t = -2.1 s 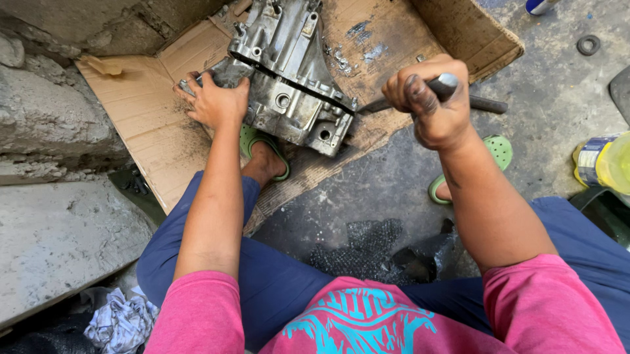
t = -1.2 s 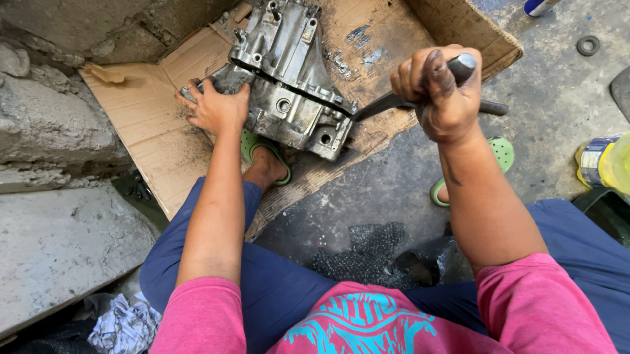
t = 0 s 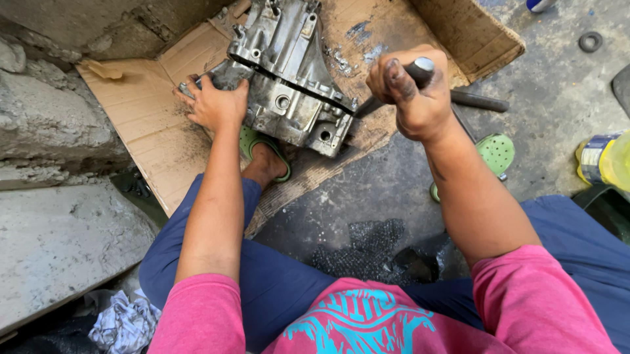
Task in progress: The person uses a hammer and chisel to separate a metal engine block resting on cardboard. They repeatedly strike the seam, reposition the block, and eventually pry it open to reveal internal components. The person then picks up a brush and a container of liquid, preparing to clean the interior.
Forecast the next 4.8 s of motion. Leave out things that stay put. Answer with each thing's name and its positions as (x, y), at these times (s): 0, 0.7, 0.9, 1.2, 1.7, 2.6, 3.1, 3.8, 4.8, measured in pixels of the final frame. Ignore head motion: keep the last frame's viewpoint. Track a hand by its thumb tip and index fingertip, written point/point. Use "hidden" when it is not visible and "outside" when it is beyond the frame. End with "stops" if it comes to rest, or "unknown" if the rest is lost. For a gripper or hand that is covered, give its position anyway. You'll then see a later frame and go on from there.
long dark steel chisel bar: (389, 93) (372, 116) (367, 124) (382, 131) (403, 127) (371, 66) (314, 86) (278, 174) (297, 172)
right hand: (393, 68)/(396, 103) (365, 115)/(378, 135) (350, 128)/(367, 141) (359, 150)/(371, 165) (393, 150)/(400, 160) (505, 25)/(442, 75) (353, 119)/(340, 130) (250, 280)/(283, 257) (266, 258)/(306, 245)

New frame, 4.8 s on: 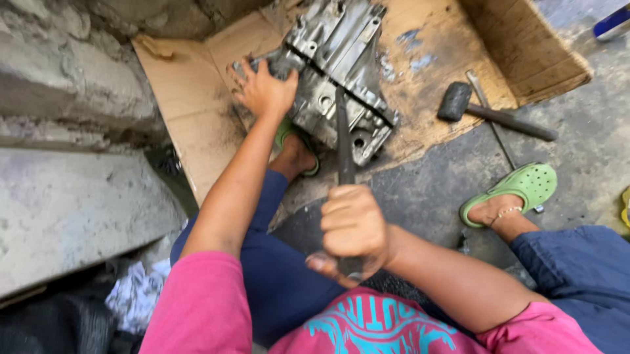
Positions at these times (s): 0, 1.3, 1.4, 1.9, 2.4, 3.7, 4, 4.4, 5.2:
long dark steel chisel bar: (346, 175) (335, 196) (333, 194) (339, 194) (442, 114) (401, 131) (401, 88) (319, 150) (315, 160)
right hand: (303, 256)/(346, 250) (288, 286)/(330, 275) (288, 286)/(332, 276) (311, 267)/(357, 262) (569, 108)/(520, 141) (382, 124)/(405, 143) (404, 81)/(414, 116) (281, 164)/(312, 169) (281, 221)/(293, 201)

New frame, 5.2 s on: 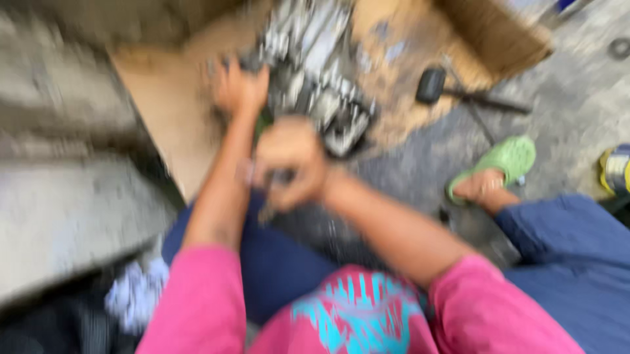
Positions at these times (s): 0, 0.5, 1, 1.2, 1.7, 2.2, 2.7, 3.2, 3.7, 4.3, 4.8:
long dark steel chisel bar: (287, 148) (288, 142) (357, 90) (336, 108) (302, 155) (334, 142) (443, 124) (368, 169) (470, 149) (456, 132) (395, 168)
left hand: (265, 75)/(228, 61) (266, 70)/(236, 59) (269, 69)/(239, 60) (268, 69)/(240, 60) (267, 70)/(238, 58) (268, 70)/(241, 60) (265, 69)/(238, 60) (263, 67)/(233, 56) (264, 72)/(234, 59) (263, 71)/(234, 59) (264, 67)/(233, 54)
right hand: (259, 207)/(270, 188) (237, 230)/(266, 222) (357, 111)/(368, 128) (341, 116)/(362, 131) (260, 219)/(294, 206) (325, 184)/(357, 183) (503, 148)/(483, 171) (346, 230)/(383, 227) (514, 179)/(497, 192) (505, 150)/(491, 167) (396, 199)/(411, 202)

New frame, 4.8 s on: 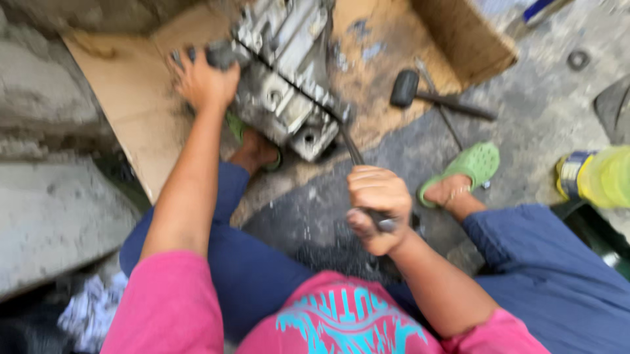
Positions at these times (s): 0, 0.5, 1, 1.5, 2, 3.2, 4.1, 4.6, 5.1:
long dark steel chisel bar: (361, 172) (365, 175) (397, 169) (362, 148) (352, 140) (347, 141) (421, 26) (369, 57) (364, 22)
left hand: (236, 63)/(203, 47) (234, 68)/(203, 52) (226, 73)/(200, 52) (216, 75)/(193, 55) (214, 73)/(192, 54) (219, 70)/(192, 51) (229, 68)/(200, 49) stops
right hand: (361, 204)/(377, 207) (345, 216)/(374, 216) (379, 251)/(404, 234) (311, 214)/(347, 203) (279, 178)/(320, 184) (274, 176)/(314, 183) (487, 47)/(440, 95) (419, 81)/(390, 109) (425, 12)/(394, 58)

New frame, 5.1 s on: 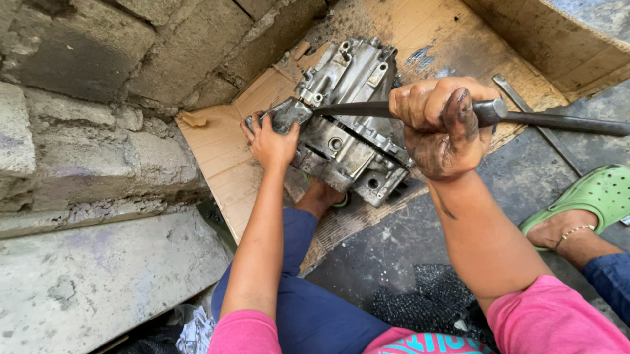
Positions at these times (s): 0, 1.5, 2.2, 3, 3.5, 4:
long dark steel chisel bar: (399, 110) (487, 55) (369, 154) (268, 257) (279, 232) (273, 218)
silver metal engine block: (344, 123) (341, 127) (341, 125) (313, 141) (315, 134) (305, 135)
left hand: (296, 126)/(271, 114) (291, 133)/(270, 114) (300, 126)/(277, 111) (266, 130)/(259, 121) (351, 175)/(340, 176) (359, 181)/(346, 190)
right hand: (466, 100)/(442, 135) (569, 17)/(527, 78) (375, 210)/(392, 214) (268, 302)/(291, 292) (273, 242)/(303, 247) (251, 276)/(286, 263)

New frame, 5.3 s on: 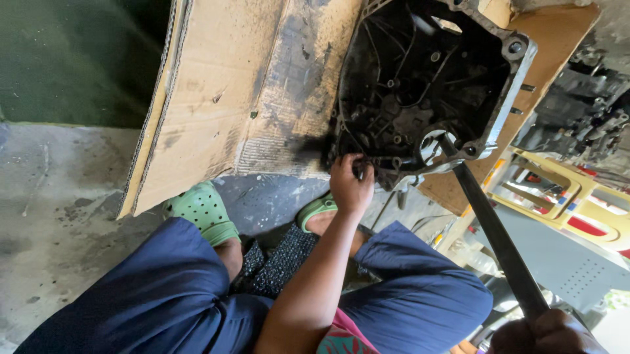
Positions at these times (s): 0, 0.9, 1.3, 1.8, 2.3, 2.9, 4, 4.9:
long dark steel chisel bar: (502, 246) (540, 306) (577, 349) (521, 349) outside (444, 266) (423, 244) (423, 244)
silver metal engine block: (433, 93) (428, 95) (451, 128) (440, 135) (441, 135) (437, 124) (459, 149) (474, 145)
left hand: (368, 163)/(360, 156) (396, 137)/(385, 130) (459, 21)/outside (462, 43)/(488, 44) (475, 53)/(502, 49) (472, 60)/(509, 39) (484, 100)/(532, 74) (508, 85)/(549, 71)
right hand: (540, 318)/(548, 351) outside outside outside outside (452, 226)/(444, 230) (522, 212)/(513, 212) (403, 181)/(453, 179)

